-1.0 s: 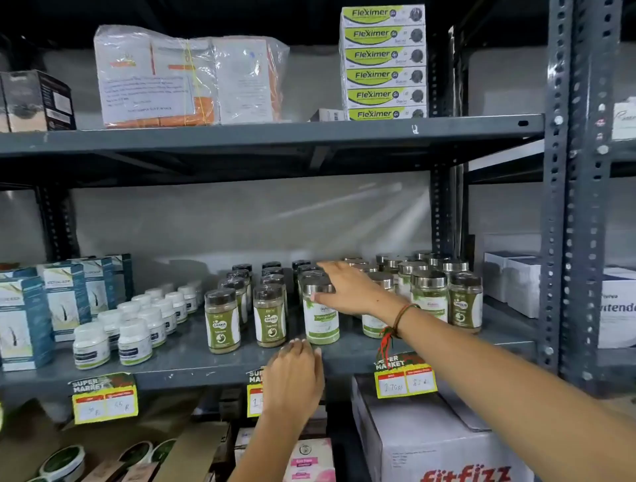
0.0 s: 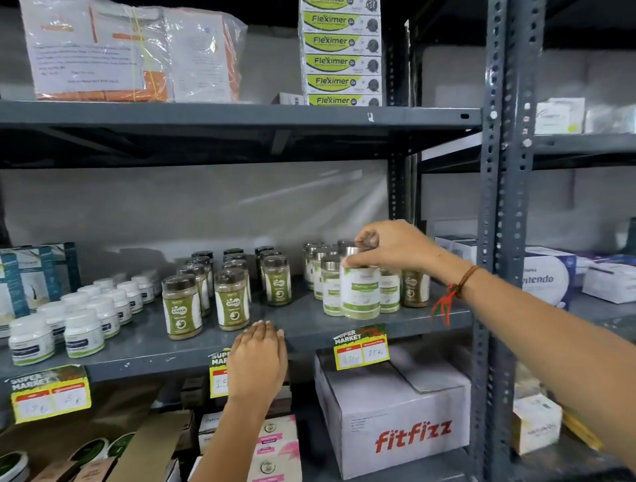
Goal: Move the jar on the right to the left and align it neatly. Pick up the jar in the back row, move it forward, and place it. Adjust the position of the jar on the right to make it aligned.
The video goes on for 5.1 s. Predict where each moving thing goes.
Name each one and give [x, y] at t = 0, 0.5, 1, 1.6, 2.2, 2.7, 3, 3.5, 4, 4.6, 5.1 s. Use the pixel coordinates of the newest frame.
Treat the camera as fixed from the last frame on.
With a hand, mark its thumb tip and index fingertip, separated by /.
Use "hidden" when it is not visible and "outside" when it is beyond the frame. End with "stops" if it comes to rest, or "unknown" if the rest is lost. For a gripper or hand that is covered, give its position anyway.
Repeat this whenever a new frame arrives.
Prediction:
silver-lidded jar with white and green label: [360, 282] [449, 274] [446, 277] [441, 276] [441, 276] [441, 276] [441, 276] [441, 276] [441, 276] [449, 281] [431, 278]
dark-lidded jar with olive green label: [415, 285] [415, 285] [415, 285] [414, 276] [411, 247] [318, 229] [283, 282] [281, 292] stops
right hand: [341, 261]/[355, 248] [424, 258]/[450, 251] [422, 265]/[453, 261] [405, 266]/[409, 242] [398, 244]/[405, 226] [308, 224]/[314, 203] [274, 277]/[275, 251] [273, 285]/[268, 262] [333, 250]/[335, 227] [426, 264]/[443, 257] [415, 266]/[422, 251]

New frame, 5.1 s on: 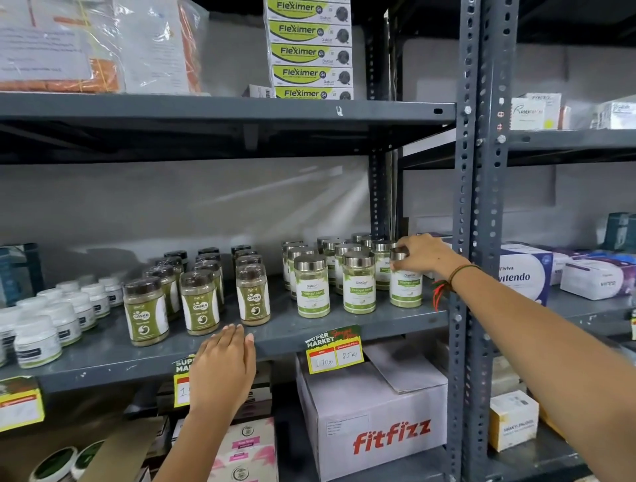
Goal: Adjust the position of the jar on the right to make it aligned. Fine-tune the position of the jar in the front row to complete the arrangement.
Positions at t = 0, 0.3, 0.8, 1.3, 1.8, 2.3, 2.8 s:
right hand: [392, 266]/[399, 250] [392, 266]/[396, 246] [360, 250]/[368, 231] [350, 273]/[351, 250] [341, 262]/[350, 234] [248, 282]/[249, 253] [242, 290]/[246, 261]

